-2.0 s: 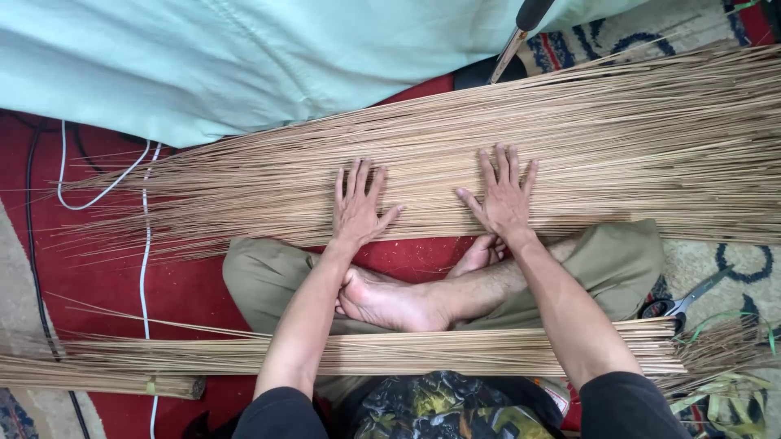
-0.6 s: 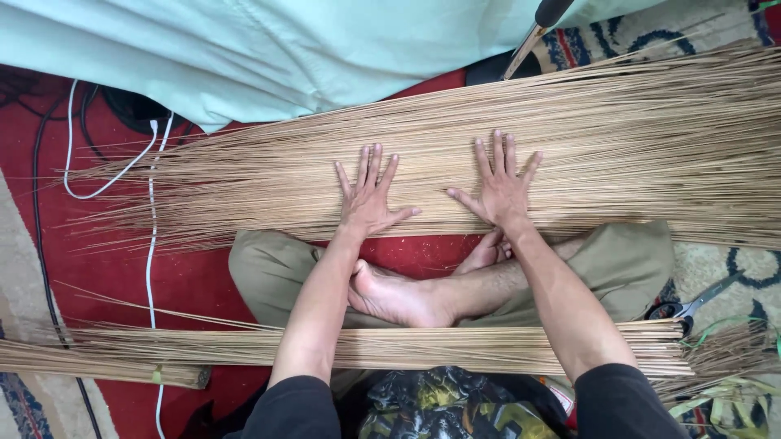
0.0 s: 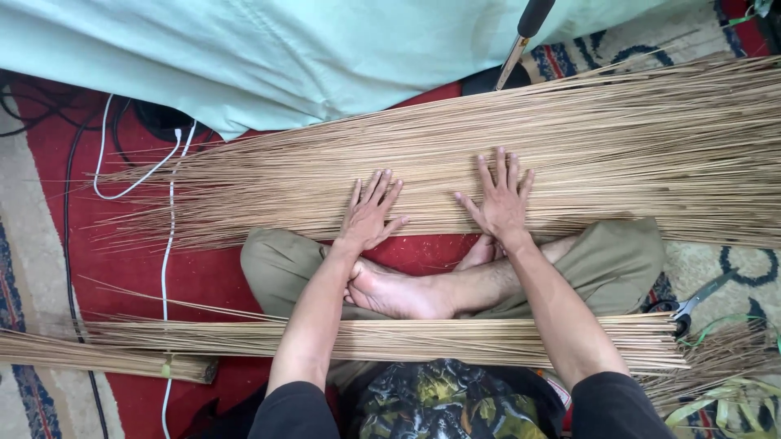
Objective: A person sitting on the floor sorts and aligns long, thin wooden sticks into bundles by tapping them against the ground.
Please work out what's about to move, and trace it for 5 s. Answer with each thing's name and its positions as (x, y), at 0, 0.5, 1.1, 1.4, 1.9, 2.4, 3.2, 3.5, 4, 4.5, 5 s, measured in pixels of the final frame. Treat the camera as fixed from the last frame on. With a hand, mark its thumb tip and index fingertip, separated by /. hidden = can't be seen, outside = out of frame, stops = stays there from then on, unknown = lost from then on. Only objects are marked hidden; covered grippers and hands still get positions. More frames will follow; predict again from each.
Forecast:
narrow untied bundle of thin sticks: (403, 340) (403, 340) (403, 340) (403, 340) (403, 340) (403, 340) (403, 340) (389, 328) (392, 315) (394, 321) (391, 330)
single thin wooden stick: hidden hidden hidden hidden hidden (433, 198) (399, 278) (399, 314) hidden hidden hidden
left hand: (407, 219)/(401, 182) (407, 214)/(398, 179) (395, 194)/(393, 191) (395, 194)/(395, 192) (391, 189)/(388, 189) (404, 213)/(403, 212) (313, 283)/(312, 276) (372, 319)/(375, 307) (375, 316)/(376, 313) (380, 295)/(381, 283) (396, 221)/(395, 213)
right hand: (456, 193)/(480, 158) (458, 194)/(480, 165) (478, 185)/(478, 180) (478, 184)/(480, 183) (486, 184)/(489, 181) (478, 208)/(482, 204) (515, 285)/(515, 280) (469, 319)/(466, 313) (468, 322)/(470, 319) (468, 317)/(469, 303) (471, 220)/(471, 212)

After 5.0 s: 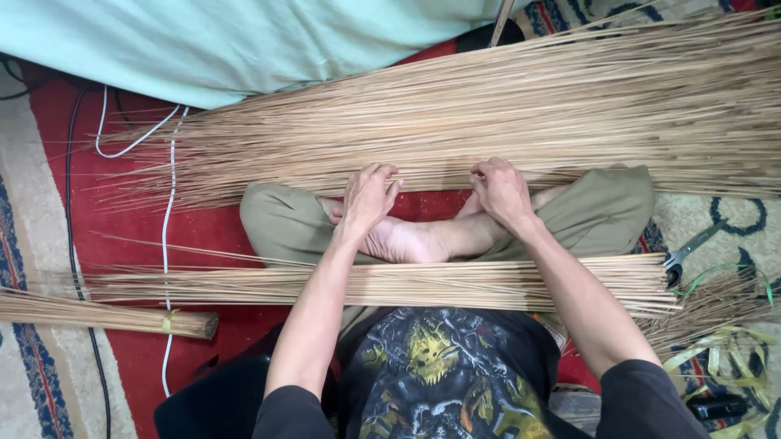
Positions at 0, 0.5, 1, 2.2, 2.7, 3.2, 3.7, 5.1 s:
narrow untied bundle of thin sticks: (398, 284) (398, 284) (398, 284) (398, 284) (398, 284) (392, 292) (394, 292) (401, 310)
single thin wooden stick: hidden hidden hidden (384, 222) (382, 275) hidden hidden hidden
left hand: (398, 184)/(397, 176) (410, 158)/(409, 151) (410, 159)/(409, 154) (307, 228)/(308, 223) (351, 273)/(353, 270) (391, 303)/(388, 291) (392, 294)/(392, 290) (389, 322)/(383, 308)
right hand: (472, 183)/(473, 175) (476, 142)/(475, 137) (470, 142)/(473, 144) (518, 216)/(522, 208) (467, 282)/(464, 277) (469, 286)/(463, 285) (468, 293)/(468, 286) (470, 336)/(475, 312)

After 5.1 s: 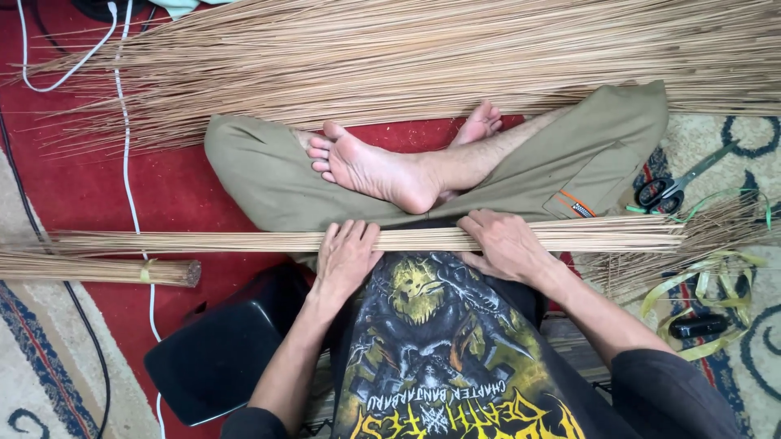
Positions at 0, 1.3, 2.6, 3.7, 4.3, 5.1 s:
narrow untied bundle of thin sticks: (393, 239) (432, 232) (370, 255) stops
single thin wooden stick: hidden hidden hidden hidden (400, 70) (337, 164)
left hand: (380, 249)/(373, 234) (601, 252)/(633, 205) (397, 108)/(390, 84) (375, 89)/(375, 88) (372, 81)/(378, 77) (255, 192)/(256, 178)
right hand: (463, 256)/(468, 231) (723, 193)/(661, 188) (498, 88)/(495, 79) (473, 71)/(476, 68) (479, 70)/(489, 59) (580, 125)/(577, 117)

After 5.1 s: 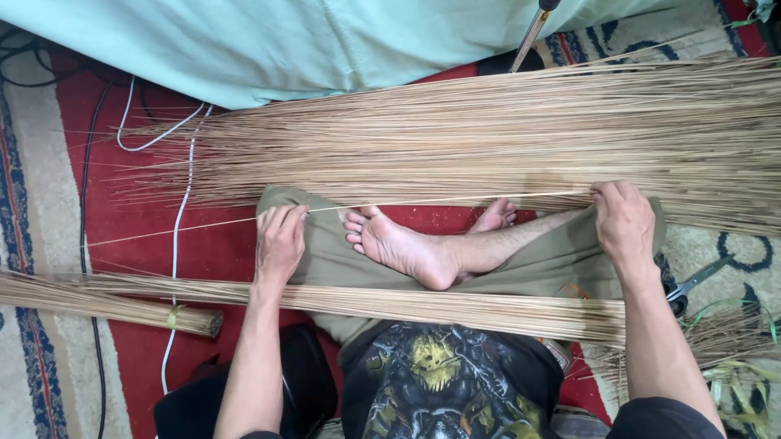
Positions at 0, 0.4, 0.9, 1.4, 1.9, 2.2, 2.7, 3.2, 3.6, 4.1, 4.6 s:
narrow untied bundle of thin sticks: (384, 304) (384, 304) (384, 304) (397, 288) (393, 290) (394, 290) (396, 296) (390, 301) stops
single thin wooden stick: (378, 204) (382, 248) (389, 270) (385, 271) hidden hidden hidden hidden hidden hidden hidden
left hand: (303, 219)/(306, 207) (345, 251)/(354, 248) (383, 273)/(383, 266) (351, 273)/(318, 265) (359, 286)/(341, 273) (380, 291)/(373, 281) (390, 269)/(385, 258) (414, 188)/(414, 183) (416, 142)/(416, 140) stops
right hand: (596, 196)/(594, 189) (551, 254)/(552, 250) (486, 287)/(487, 284) (482, 288)/(482, 285) (473, 292)/(471, 287) (467, 293)/(465, 286) (470, 286)/(471, 274) (490, 197)/(490, 188) (497, 142)/(496, 137) stops

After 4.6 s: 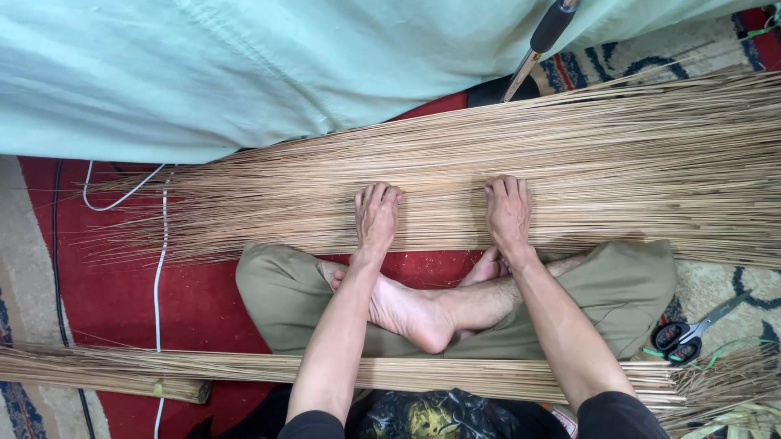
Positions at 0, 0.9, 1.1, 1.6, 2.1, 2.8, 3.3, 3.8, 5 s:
single thin wooden stick: hidden (371, 247) (370, 263) (371, 331) (374, 379) hidden hidden hidden hidden
left hand: (399, 195)/(400, 194) (304, 261)/(305, 256) (306, 274)/(307, 269) (366, 337)/(375, 330) (366, 386)/(370, 380) (373, 401)/(370, 396) (401, 389)/(394, 372) (412, 275)/(411, 268) (406, 219)/(406, 218)
right hand: (485, 189)/(488, 187) (558, 225)/(555, 217) (548, 249)/(545, 248) (500, 324)/(497, 319) (474, 384)/(474, 378) (457, 400)/(461, 397) (470, 381)/(476, 372) (485, 279)/(488, 273) (482, 215)/(487, 215)

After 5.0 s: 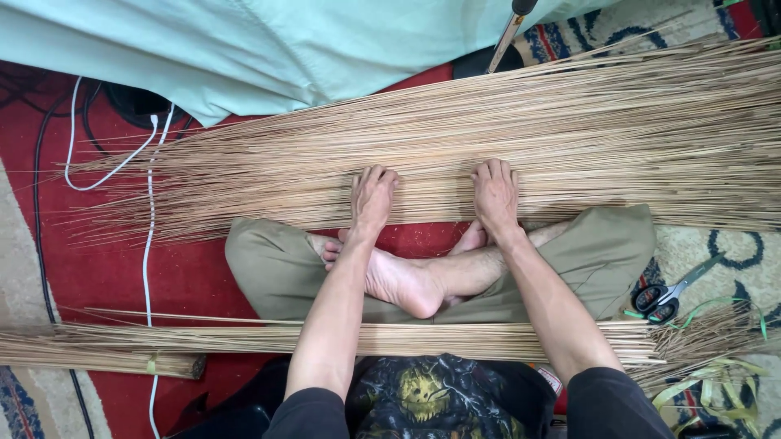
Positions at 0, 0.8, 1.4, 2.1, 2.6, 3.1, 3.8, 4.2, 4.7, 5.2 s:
narrow untied bundle of thin sticks: (376, 339) (376, 339) (376, 339) (376, 339) (376, 339) (380, 328) (387, 325) (388, 325) (397, 328) (416, 335)
single thin wooden stick: hidden (419, 179) (397, 204) (379, 264) (377, 309) (379, 333) hidden hidden hidden hidden
left hand: (396, 182)/(396, 182) (392, 191)/(401, 183) (354, 222)/(364, 214) (320, 274)/(321, 268) (346, 318)/(343, 309) (373, 339)/(373, 330) (384, 343)/(384, 334) (370, 341)/(367, 335) (400, 343)/(390, 324) (498, 349)/(490, 319)
right hand: (471, 175)/(475, 175) (506, 174)/(504, 164) (524, 196)/(532, 180) (520, 255)/(521, 250) (493, 304)/(496, 297) (479, 338)/(486, 334) (447, 345)/(455, 340) (446, 345)/(451, 339) (467, 335)/(470, 326) (617, 309)/(628, 292)

